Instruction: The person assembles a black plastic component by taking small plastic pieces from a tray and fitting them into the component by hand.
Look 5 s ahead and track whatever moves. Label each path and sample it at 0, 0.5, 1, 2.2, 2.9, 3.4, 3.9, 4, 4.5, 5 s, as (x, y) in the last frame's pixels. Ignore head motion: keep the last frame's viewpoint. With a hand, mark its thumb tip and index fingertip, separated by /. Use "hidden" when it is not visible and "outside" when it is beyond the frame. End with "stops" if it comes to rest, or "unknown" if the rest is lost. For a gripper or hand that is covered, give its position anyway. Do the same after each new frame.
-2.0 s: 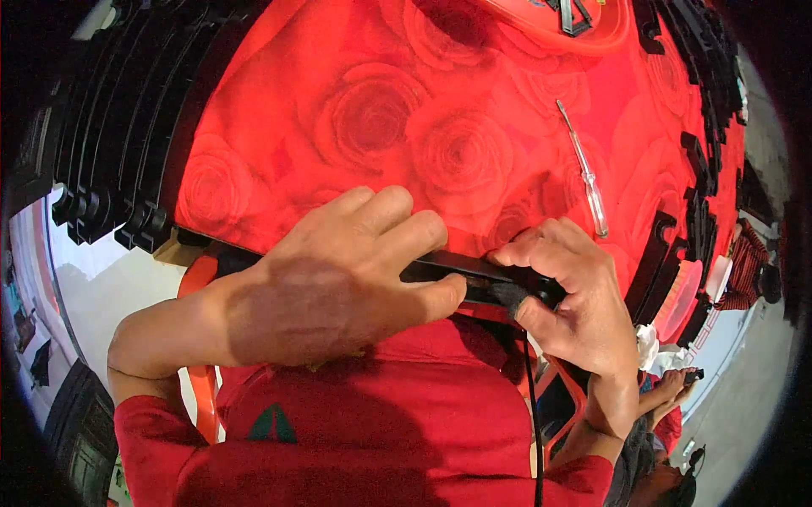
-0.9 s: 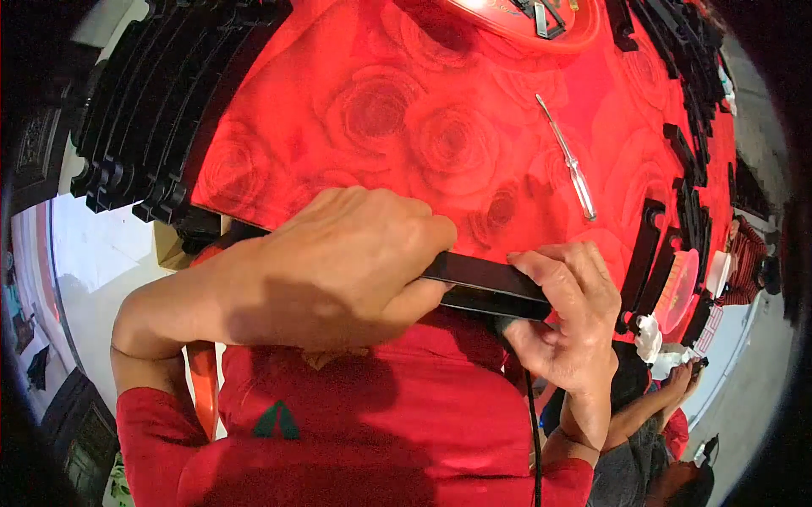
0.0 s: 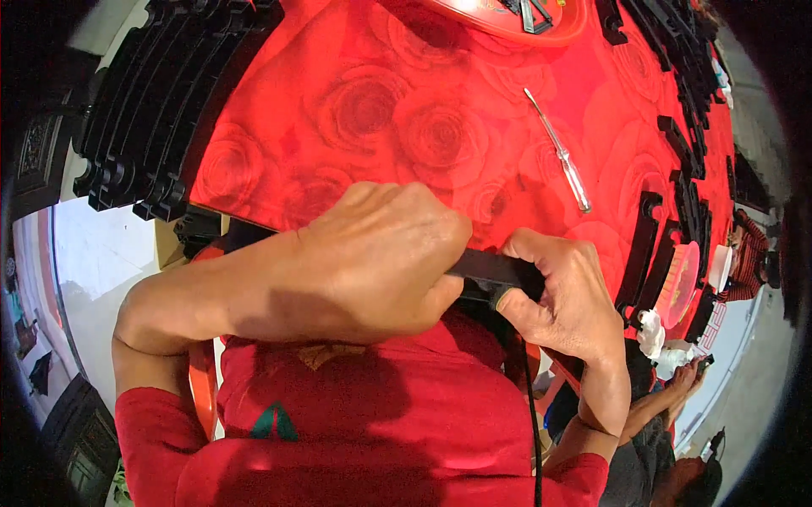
long black plastic handle component: (472, 270) (473, 232) (486, 227) (491, 230) (491, 232) (484, 239) (479, 238) (476, 239) (482, 240) (473, 237)
clear-handled screwdriver: (562, 152) (562, 152) (615, 160) (535, 222) (522, 228) (489, 206) (483, 208) (475, 211) (607, 197) (566, 110)
left hand: (441, 275)/(430, 248) (439, 250)/(458, 193) (445, 262)/(462, 201) (451, 256)/(471, 208) (447, 260)/(466, 213) (455, 265)/(471, 216) (448, 267)/(466, 215) (449, 267)/(466, 216) (439, 258)/(458, 212) (430, 259)/(454, 211)
right hand: (498, 295)/(516, 269) (553, 220)/(563, 198) (618, 161)/(620, 153) (671, 231)/(609, 260) (676, 247)/(599, 292) (625, 240)/(585, 284) (616, 235)/(586, 273) (605, 247)/(581, 283) (708, 172)/(667, 209) (586, 155)/(584, 124)

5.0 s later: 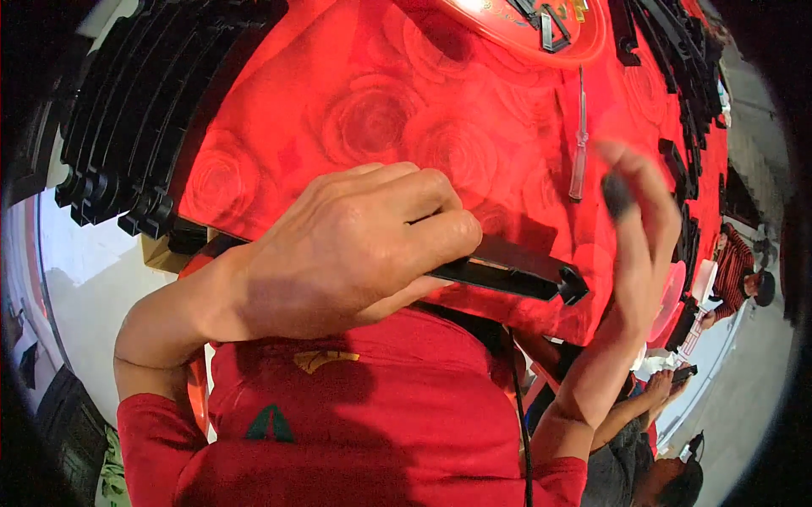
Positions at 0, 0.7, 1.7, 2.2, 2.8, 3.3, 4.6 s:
long black plastic handle component: (482, 266) (470, 286) (459, 278) (468, 290) (486, 302) (473, 294) (466, 289)
left hand: (436, 284)/(466, 240) (441, 302)/(460, 264) (426, 281)/(441, 253) (427, 293)/(440, 262) (451, 307)/(448, 283) (446, 312)/(426, 280) (420, 307)/(414, 287)
right hand: (598, 187)/(598, 153) (505, 317)/(512, 280) (491, 299)/(498, 276) (510, 329)/(504, 300) (517, 333)/(517, 310) (518, 331)/(526, 309) (492, 317)/(517, 303)

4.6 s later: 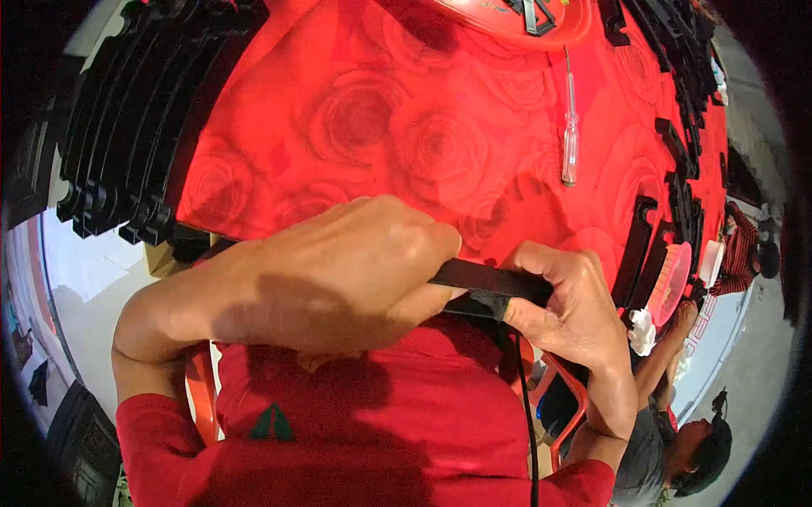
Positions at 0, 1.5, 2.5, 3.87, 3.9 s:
long black plastic handle component: (466, 280) (472, 244) (481, 246) (480, 287) (479, 286)
left hand: (420, 300)/(413, 280) (416, 268)/(443, 254) (423, 264)/(449, 246) (427, 310)/(443, 289) (425, 310)/(441, 289)
right hand: (494, 307)/(520, 292) (501, 287)/(487, 265) (522, 290)/(519, 256) (585, 163)/(581, 133) (589, 118)/(584, 90)

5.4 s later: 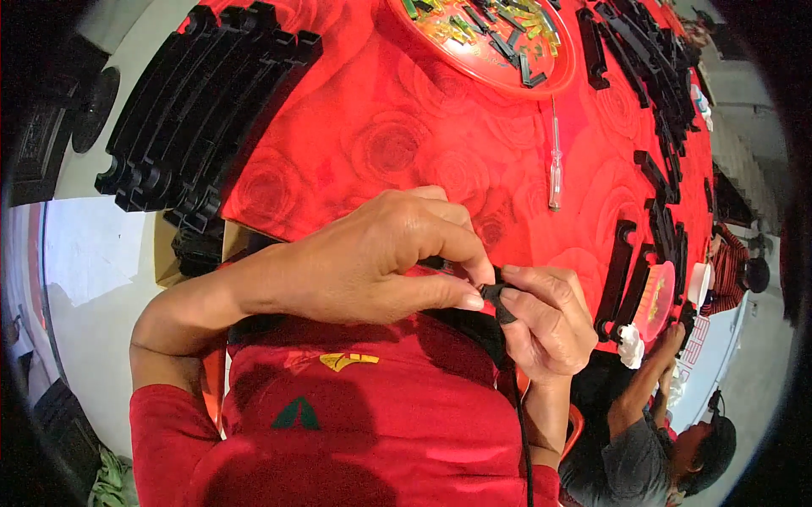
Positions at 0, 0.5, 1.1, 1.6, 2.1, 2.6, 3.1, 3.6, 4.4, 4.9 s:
long black plastic handle component: (447, 265) (447, 265) (470, 294) (486, 301) (502, 284) (520, 286) (528, 278) (527, 273) (511, 257) (512, 259)
small black plastic strip: (491, 292) (494, 298) (497, 300) (514, 312) (517, 303) (523, 299) (528, 292) (527, 285) (514, 270) (513, 271)
left hand: (468, 303)/(474, 285) (469, 307)/(466, 288) (436, 316)/(443, 277) (458, 323)/(473, 299) (469, 301)/(495, 273) (491, 292)/(509, 271) (505, 283)/(517, 265) (502, 276)/(514, 255) (487, 260)/(495, 246) (483, 259)/(487, 246)
right hand: (494, 308)/(502, 292) (505, 303)/(510, 284) (506, 313)/(511, 302) (524, 329)/(531, 311) (543, 327)/(546, 304) (550, 322)/(566, 300) (555, 310)/(572, 297) (555, 303)/(576, 293) (546, 283)/(565, 269) (549, 279)/(564, 269)

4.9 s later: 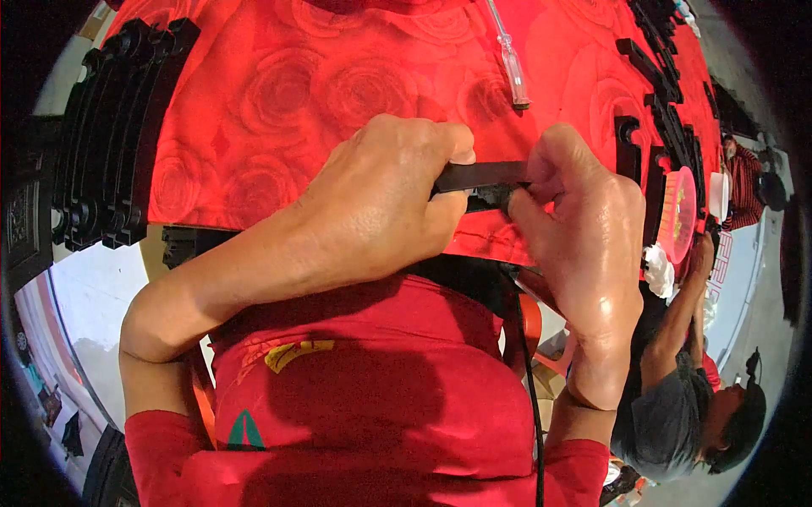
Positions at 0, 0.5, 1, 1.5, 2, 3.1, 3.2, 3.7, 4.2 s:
small black plastic strip: (482, 194) (482, 196) (483, 198) (481, 196) (480, 196) (540, 200) (542, 200) (524, 205) (532, 214)
left hand: (437, 187)/(442, 170) (439, 187)/(441, 167) (441, 196)/(447, 174) (443, 194)/(444, 175) (437, 191)/(440, 173) (493, 217)/(493, 194) (494, 219)/(497, 196) (502, 190)/(503, 161) (431, 183)/(442, 137)
right hand: (532, 196)/(547, 179) (518, 200)/(541, 178) (523, 204)/(545, 180) (532, 204)/(548, 183) (524, 204)/(545, 181) (522, 226)/(528, 200) (529, 224)/(533, 204) (521, 227)/(527, 212) (542, 229)/(546, 224)

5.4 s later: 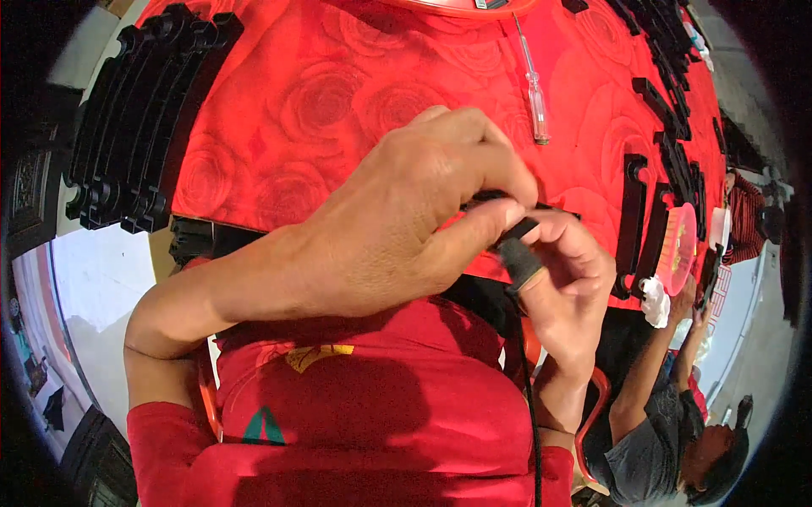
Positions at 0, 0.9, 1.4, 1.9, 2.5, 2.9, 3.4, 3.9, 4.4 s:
long black plastic handle component: (482, 199) (482, 199) (487, 211) (488, 223) (512, 225) (511, 226) (521, 223) (518, 213) (505, 206)
small black plastic strip: (519, 231) (564, 225) (535, 231) (525, 240) (542, 249) (524, 247) (518, 242) (514, 231) hidden
left hand: (502, 224)/(511, 204) (474, 216)/(472, 179) (449, 230)/(455, 182) (441, 231)/(467, 202) (463, 230)/(501, 206) (466, 236)/(494, 216) (477, 234)/(501, 210) (479, 220)/(495, 201) (468, 207)/(480, 191)
right hand: (514, 254)/(517, 238) (555, 240)/(564, 220) (557, 240)/(558, 226) (538, 252)/(558, 228) (553, 270)/(573, 247) (545, 265)/(562, 239) (548, 265)/(572, 240) (545, 248)/(565, 237) (543, 229)/(558, 225)

